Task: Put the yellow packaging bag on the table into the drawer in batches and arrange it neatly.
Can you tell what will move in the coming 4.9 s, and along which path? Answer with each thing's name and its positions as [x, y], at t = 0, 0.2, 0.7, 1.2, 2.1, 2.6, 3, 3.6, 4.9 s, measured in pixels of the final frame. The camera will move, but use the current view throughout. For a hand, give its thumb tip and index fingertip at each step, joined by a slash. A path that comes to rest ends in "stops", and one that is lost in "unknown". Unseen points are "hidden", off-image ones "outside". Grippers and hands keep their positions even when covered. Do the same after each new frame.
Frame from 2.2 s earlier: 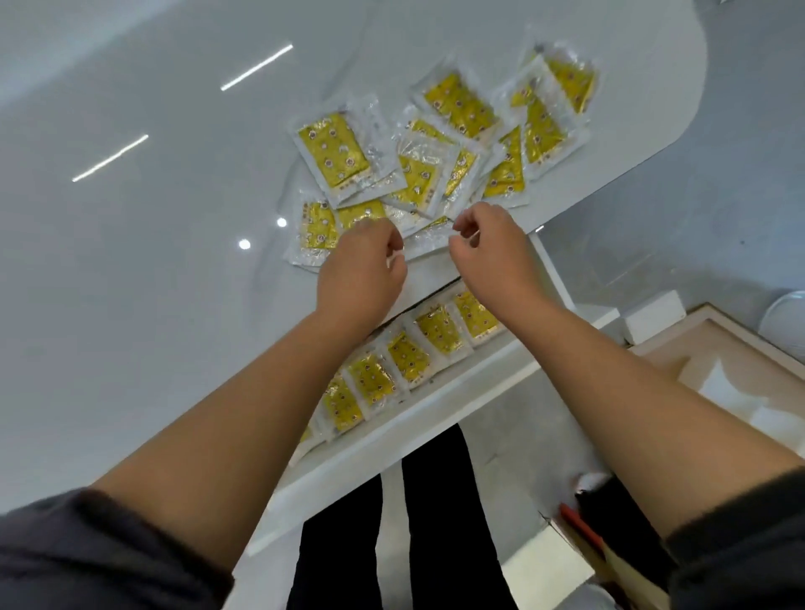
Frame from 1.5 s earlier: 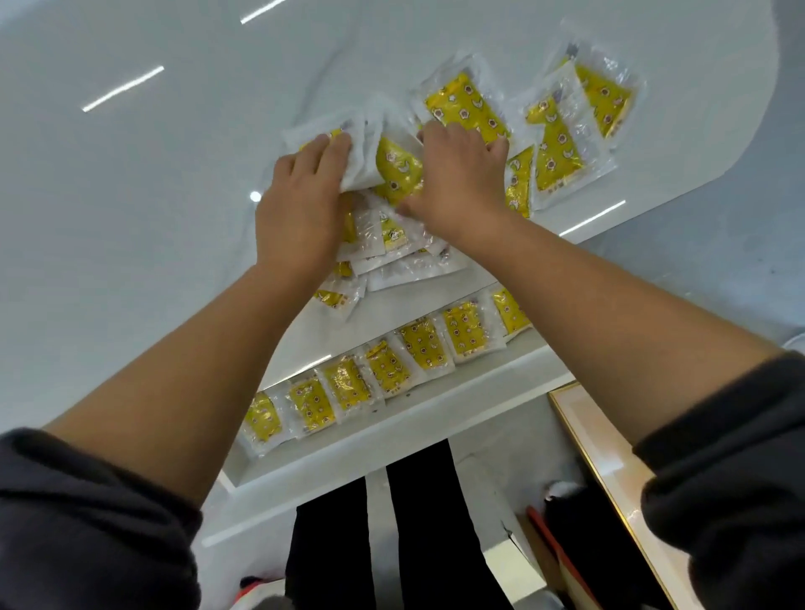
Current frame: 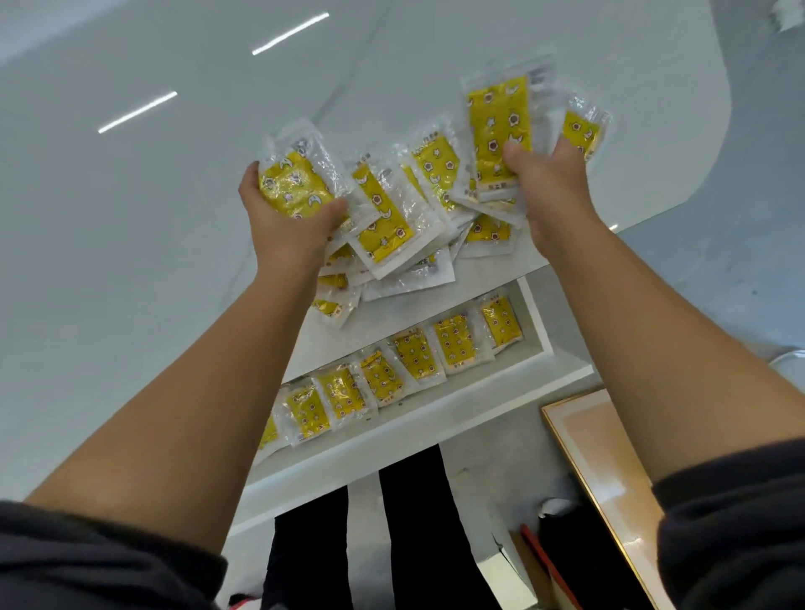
yellow packet in clear wrapper: [298, 186] [293, 205] [240, 414] [257, 438] [230, 439] [250, 444] stops
yellow packet in clear wrapper: [501, 128] [488, 136] [327, 392] [340, 388] [256, 415] [274, 413] [300, 398] [314, 409] [321, 402]
yellow packet in clear wrapper: [488, 196] [465, 205] [333, 432] [343, 417] [264, 449] [266, 436] [276, 421] [274, 425] [290, 419]
left hand: [346, 201]/[264, 164] [345, 225]/[269, 181] [242, 409]/[236, 389] [247, 435]/[238, 411] [230, 413]/[228, 410] [257, 417]/[254, 384] [256, 411]/[252, 405] [256, 407]/[253, 413] [290, 343]/[292, 340]
right hand: [505, 145]/[507, 134] [485, 155]/[485, 144] [340, 396]/[330, 385] [340, 388]/[349, 379] [260, 417]/[285, 398] [282, 414]/[286, 401] [317, 394]/[319, 393] [326, 411]/[346, 397] [357, 333]/[358, 329]

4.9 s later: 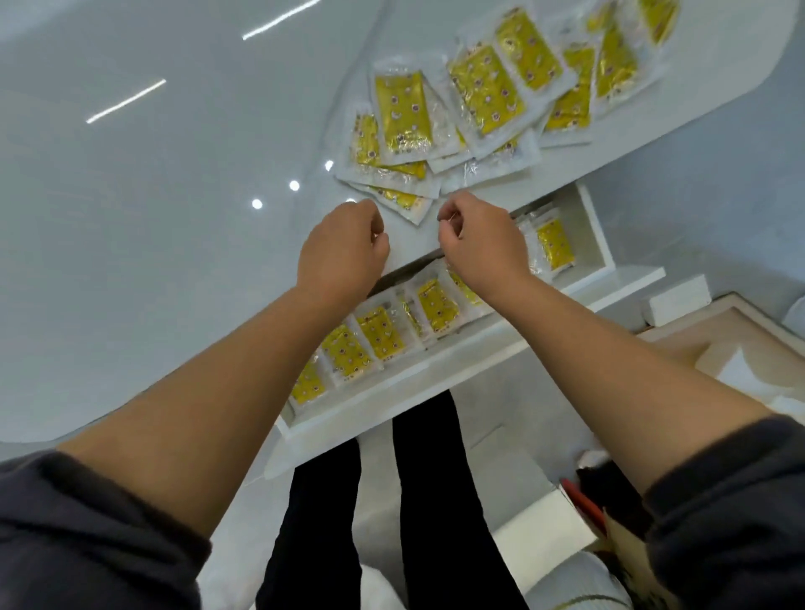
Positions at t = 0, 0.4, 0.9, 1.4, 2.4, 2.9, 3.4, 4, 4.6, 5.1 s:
yellow packet in clear wrapper: [402, 113] [409, 100] [408, 60] [429, 70] [458, 126] [430, 303] [445, 288] [455, 277] [498, 268] [539, 251]
small stack of yellow packets: [485, 88] [487, 78] [510, 38] [517, 55] [542, 143] [491, 285] [498, 266] [541, 247] [550, 244] [552, 240]
left hand: [377, 229]/[375, 231] [428, 135]/[387, 97] [417, 81]/[405, 84] [438, 86]/[429, 80] [466, 118]/[455, 133] [435, 302]/[423, 297] [449, 286]/[434, 282] [458, 276]/[444, 273] [495, 273]/[491, 268] [468, 275]/[473, 232]
right hand: [446, 218]/[443, 218] [493, 115]/[513, 74] [511, 56]/[541, 32] [500, 41]/[498, 84] [526, 161]/[515, 146] [477, 283]/[479, 272] [494, 265]/[498, 253] [544, 245]/[544, 242] [538, 234]/[538, 231] [551, 232]/[549, 228]

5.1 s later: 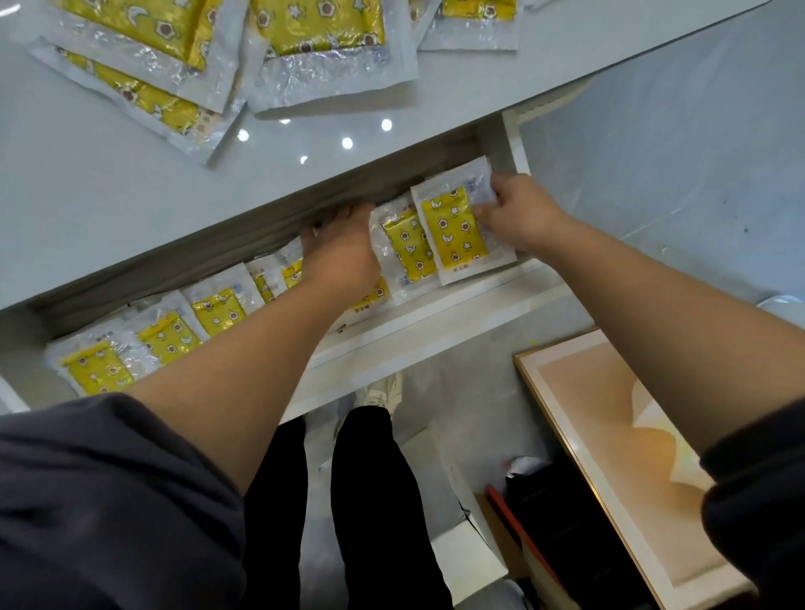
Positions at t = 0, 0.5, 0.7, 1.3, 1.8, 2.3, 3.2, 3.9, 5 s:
yellow packet in clear wrapper: [454, 228] [333, 291] [307, 301] [313, 295] [313, 295] [313, 295] [313, 295] hidden hidden
yellow packet in clear wrapper: [148, 19] [148, 19] [148, 19] [148, 19] [162, 16] [85, 1] [1, 34] [228, 112] [329, 266]
yellow packet in clear wrapper: [136, 93] [136, 93] [136, 93] [136, 93] [136, 93] [94, 73] [107, 46] [317, 70] [388, 256]
yellow packet in clear wrapper: [321, 25] [321, 25] [321, 25] [321, 25] [310, 17] [288, 10] outside [425, 149] [412, 286]
yellow packet in clear wrapper: outside outside outside outside outside outside [245, 31] outside outside
left hand: [354, 253]/[366, 193] [243, 279]/[245, 212] [221, 298]/[224, 234] [263, 233]/[286, 212] [159, 55]/outside [79, 15]/outside [37, 34]/[56, 29] [258, 101]/[275, 98] [349, 257]/[351, 249]
right hand: [469, 201]/[471, 195] [347, 266]/[348, 267] [325, 281]/[335, 285] [366, 192]/[378, 188] [343, 26]/outside outside outside [412, 134]/[417, 117] [400, 272]/[397, 256]

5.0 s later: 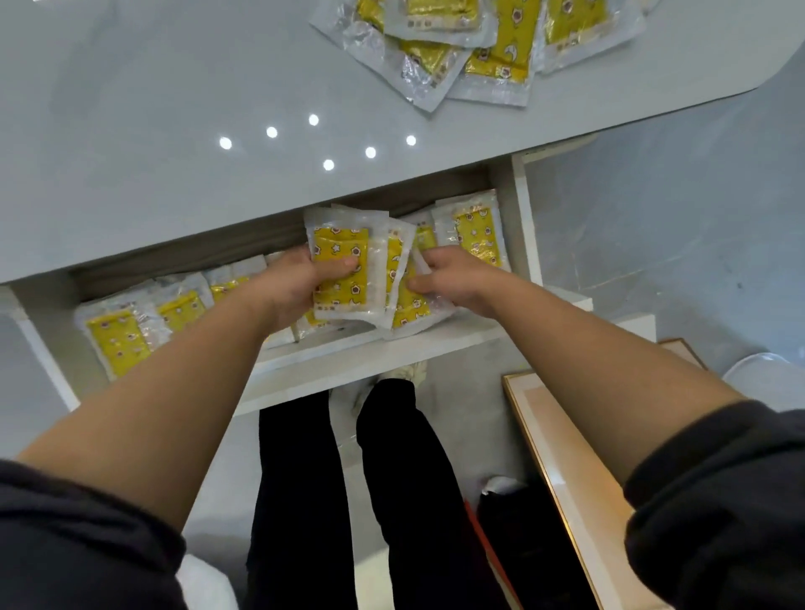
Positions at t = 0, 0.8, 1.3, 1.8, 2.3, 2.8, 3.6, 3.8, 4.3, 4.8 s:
yellow packet in clear wrapper: [341, 268] [255, 307] [206, 321] [204, 314] stops
yellow packet in clear wrapper: [394, 267] [305, 292] [297, 297] stops
yellow packet in clear wrapper: [413, 296] [343, 274] stops
yellow packet in clear wrapper: [400, 38] [400, 38] [400, 38] [400, 38] [400, 38] outside outside outside [431, 19] [383, 204]
yellow packet in clear wrapper: [440, 10] [440, 10] [440, 10] [440, 10] [440, 10] outside outside outside [372, 23] [328, 192]
yellow packet in clear wrapper: [576, 18] [576, 18] [576, 18] [576, 18] [576, 18] outside outside [480, 18] [470, 30] [425, 214]
left hand: [360, 263]/[362, 255] [272, 302]/[256, 298] [214, 313]/[189, 327] [263, 312]/[250, 322] [413, 31]/[322, 70] outside outside outside/[360, 8] [403, 15]/[402, 30] [335, 205]/[352, 206]
right hand: [403, 282]/[403, 267] [308, 283]/[329, 270] [315, 285]/[332, 286] [350, 256]/[359, 273] [496, 43]/[501, 34] outside outside outside outside [409, 202]/[397, 196]

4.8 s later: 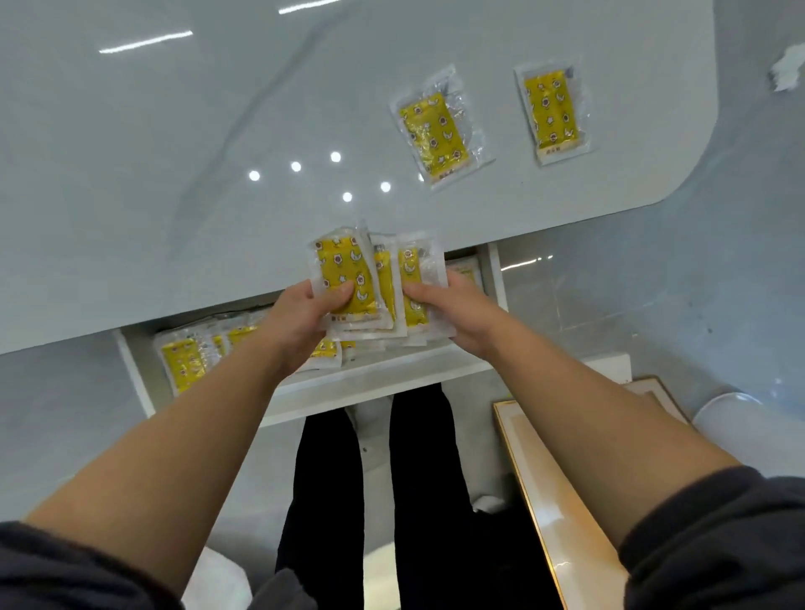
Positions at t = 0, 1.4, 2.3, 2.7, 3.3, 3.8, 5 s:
yellow packet in clear wrapper: [347, 273] [423, 311] [260, 349] [215, 359] stops
yellow packet in clear wrapper: [415, 284] [458, 304] hidden hidden hidden hidden hidden
yellow packet in clear wrapper: [435, 133] [435, 133] [435, 133] [435, 133] [435, 133] [434, 129] [456, 166]
yellow packet in clear wrapper: [552, 111] [552, 111] [552, 111] [552, 111] [552, 111] [548, 102] [535, 140]
left hand: [352, 286]/[363, 284] [411, 308]/[403, 306] [251, 338]/[237, 345] [210, 347]/[195, 353] [298, 306]/[294, 310] [458, 148]/[392, 127] [457, 163]/[445, 151]
right hand: [400, 285]/[394, 275] [432, 310]/[437, 296] [302, 329]/[327, 306] [273, 336]/[291, 341] [322, 273]/[335, 301] [526, 127]/[535, 120] [527, 139]/[533, 139]

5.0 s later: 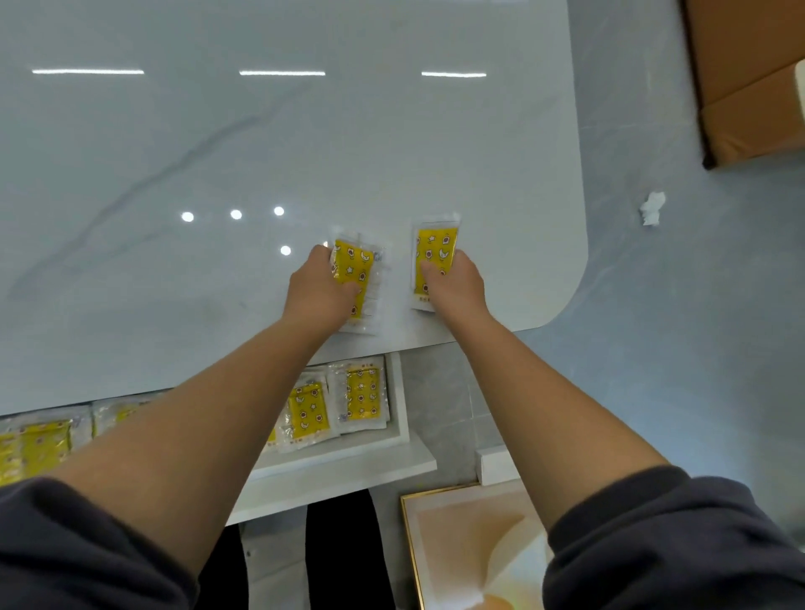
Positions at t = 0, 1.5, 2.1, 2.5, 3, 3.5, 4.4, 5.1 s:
yellow packet in clear wrapper: [353, 277] [220, 370] [135, 438] [39, 460] [5, 461] [3, 473] stops
yellow packet in clear wrapper: [435, 258] [322, 358] [247, 407] [202, 434] [196, 431] [189, 432] stops
left hand: [353, 276]/[344, 261] [218, 365]/[220, 354] [123, 429]/[134, 428] [12, 461]/[14, 459] outside [38, 464]/[29, 413] [175, 413]/[173, 364] [278, 398]/[271, 357]
right hand: [423, 260]/[431, 259] [298, 384]/[307, 363] [243, 419]/[244, 411] [194, 443]/[211, 435] [214, 428]/[231, 387] [127, 436]/[122, 391] [232, 396]/[243, 352] [348, 387]/[350, 349]

